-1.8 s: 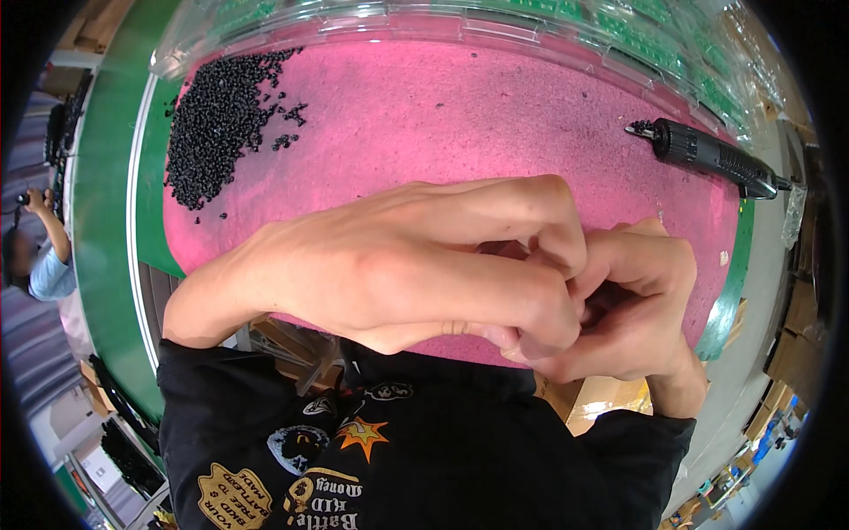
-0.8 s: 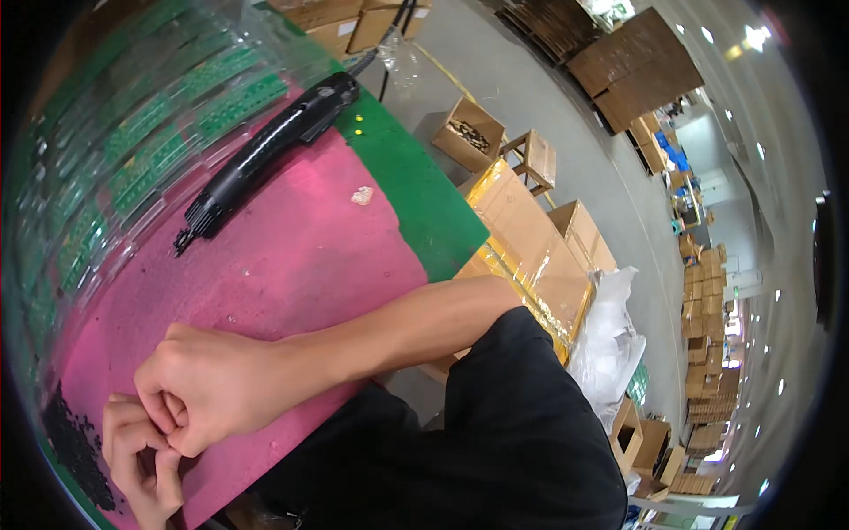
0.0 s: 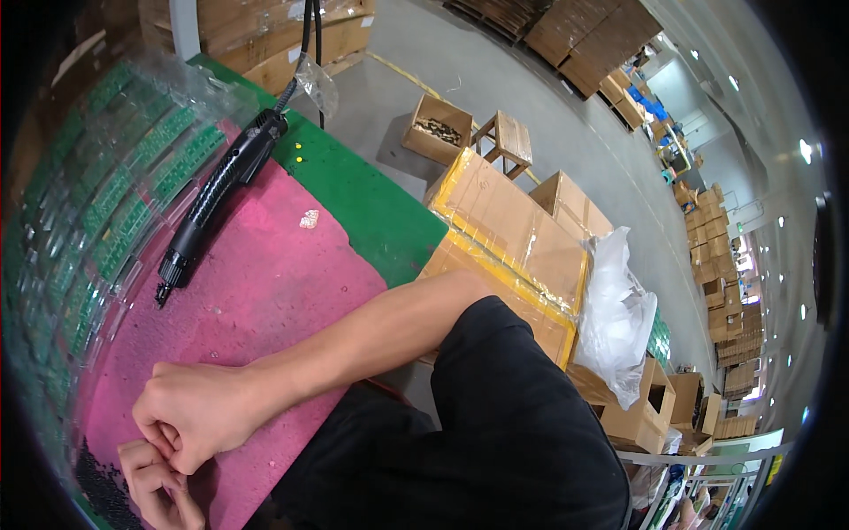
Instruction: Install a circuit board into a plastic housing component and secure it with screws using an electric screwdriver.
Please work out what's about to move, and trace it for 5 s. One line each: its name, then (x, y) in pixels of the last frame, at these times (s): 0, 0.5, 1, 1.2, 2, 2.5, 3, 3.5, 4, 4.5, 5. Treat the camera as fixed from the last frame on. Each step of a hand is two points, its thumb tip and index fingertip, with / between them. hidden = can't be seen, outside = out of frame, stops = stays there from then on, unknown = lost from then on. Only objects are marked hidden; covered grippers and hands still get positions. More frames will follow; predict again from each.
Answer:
left hand: (176, 469)/(168, 479) (196, 472)/(188, 478) (198, 465)/(192, 480) (209, 474)/(182, 485) (208, 483)/(205, 489) (220, 492)/(182, 492) (224, 496)/(186, 497) (235, 505)/(201, 511) (232, 508)/(204, 511) (200, 472)/(174, 493) (202, 480)/(191, 481)

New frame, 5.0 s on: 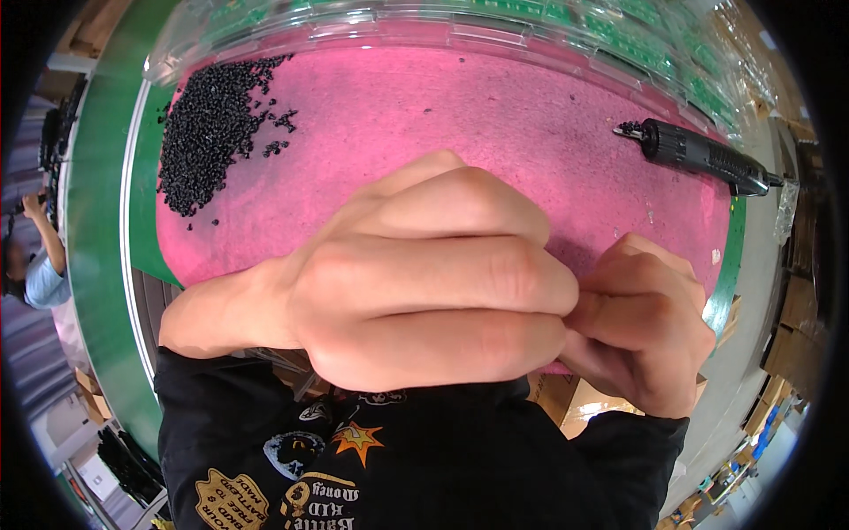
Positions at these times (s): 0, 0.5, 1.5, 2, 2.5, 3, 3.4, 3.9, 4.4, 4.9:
left hand: (521, 328)/(530, 325) (520, 318)/(518, 333) (532, 301)/(528, 334) (505, 286)/(544, 276) (482, 289)/(496, 279) (478, 278)/(488, 276) (489, 301)/(496, 267) (475, 288)/(485, 259) (472, 262)/(484, 258) (485, 272)/(502, 255)
right hand: (508, 318)/(581, 294) (498, 338)/(569, 304) (502, 336)/(583, 324) (542, 302)/(568, 299) (495, 293)/(535, 298) (493, 284)/(524, 276) (483, 277)/(512, 266) (479, 282)/(509, 272) (477, 275)/(509, 266) (497, 271)/(530, 263)

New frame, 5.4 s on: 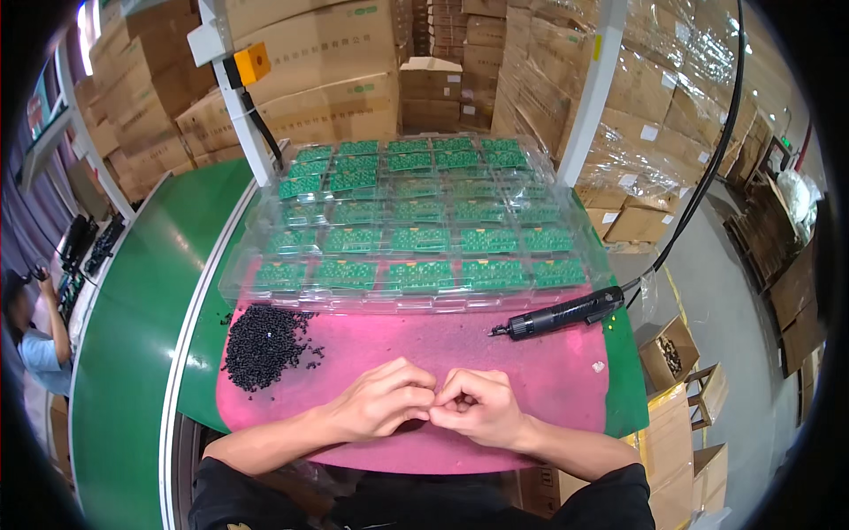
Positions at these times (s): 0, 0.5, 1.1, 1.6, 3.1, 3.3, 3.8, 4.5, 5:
left hand: (429, 419)/(432, 399) (427, 417)/(427, 403) (439, 409)/(444, 392) (433, 411)/(437, 398) (433, 425)/(435, 421) (426, 423)/(430, 421) (420, 429)/(424, 425) (409, 432)/(406, 422) (403, 419)/(406, 418)
right hand: (429, 407)/(444, 404) (428, 411)/(444, 405) (438, 400)/(454, 395) (435, 404)/(451, 397) (439, 416)/(451, 405) (438, 410)/(447, 405) (440, 414)/(443, 405) (456, 435)/(440, 414) (438, 420)/(435, 408)

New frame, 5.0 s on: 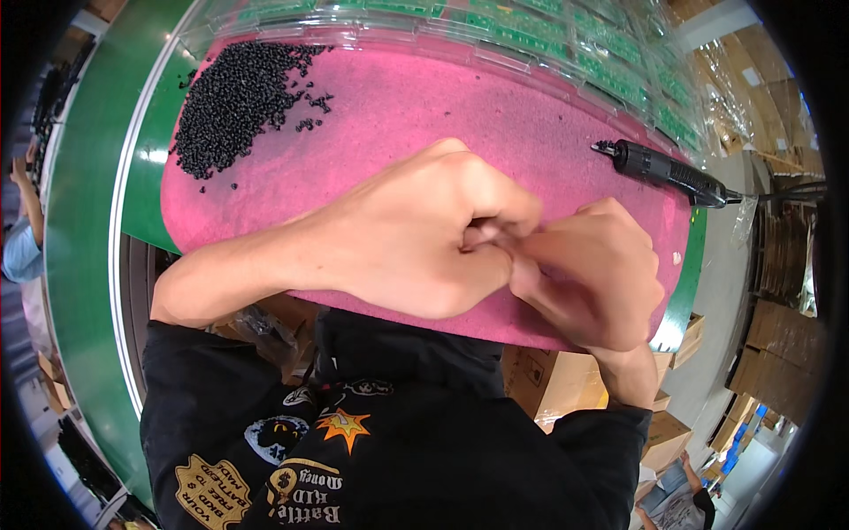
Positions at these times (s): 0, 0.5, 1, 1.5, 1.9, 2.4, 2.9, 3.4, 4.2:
left hand: (457, 246)/(465, 247) (542, 309)/(566, 266) (528, 329)/(533, 280) (529, 330)/(526, 284) (534, 328)/(532, 284) (530, 318)/(531, 280) (534, 313)/(533, 281) stops
right hand: (515, 262)/(528, 244) (520, 274)/(578, 293) (515, 282)/(559, 290) (507, 287)/(562, 291) (502, 288)/(554, 302) (505, 285)/(550, 296) (503, 279)/(557, 295) (509, 283)/(551, 293) (503, 294)/(572, 293)

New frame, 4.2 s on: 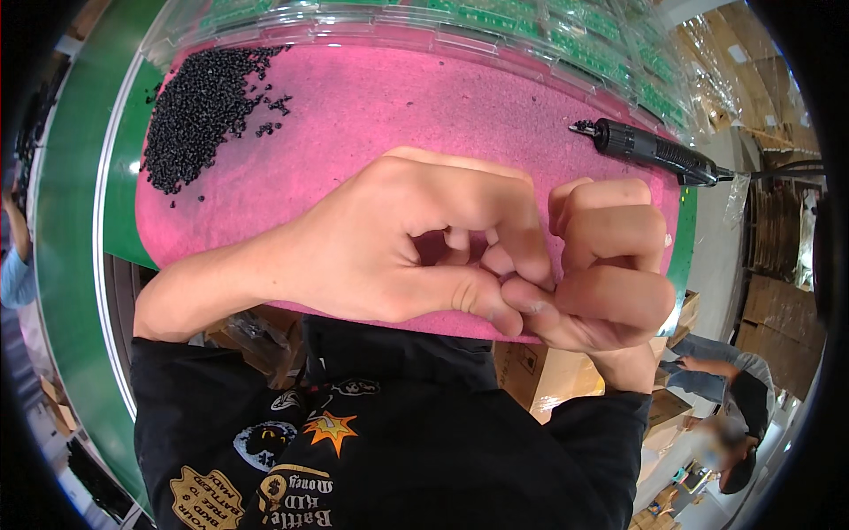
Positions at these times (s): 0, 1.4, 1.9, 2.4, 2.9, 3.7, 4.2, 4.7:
left hand: (508, 310)/(506, 278) (476, 268)/(500, 262) (455, 256)/(471, 249) (457, 252)/(472, 245) (459, 261)/(469, 250) (513, 290)/(503, 287) (493, 272)/(499, 307) (493, 257)/(512, 258)
right hand: (472, 296)/(550, 291) (519, 275)/(541, 239) (502, 265)/(530, 230) (497, 260)/(533, 229) (501, 263)/(536, 241) (527, 282)/(585, 267) (519, 281)/(579, 267) (504, 268)/(562, 253)

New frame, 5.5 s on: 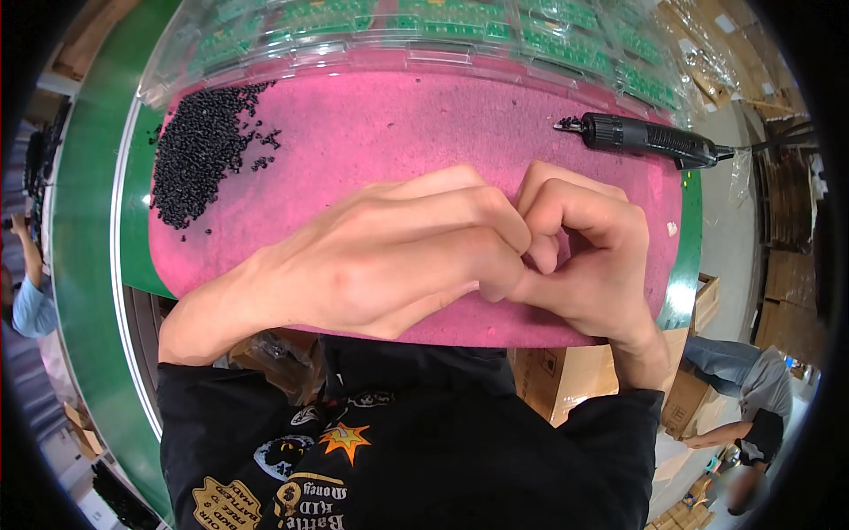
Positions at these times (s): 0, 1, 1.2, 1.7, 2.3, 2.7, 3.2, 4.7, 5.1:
left hand: (477, 283)/(491, 283) (500, 307)/(473, 298) (504, 316)/(470, 289) (514, 316)/(477, 298) (509, 322)/(468, 317) (486, 335)/(471, 317) (492, 315)/(470, 324) (496, 339)/(466, 316) (501, 334)/(511, 272)
right hand: (499, 260)/(542, 251) (497, 292)/(558, 269) (487, 316)/(550, 275) (485, 319)/(540, 295) (488, 310)/(540, 301) (492, 298)/(521, 288) (487, 301)/(519, 289) (484, 284)/(519, 282) (481, 317)/(546, 324)

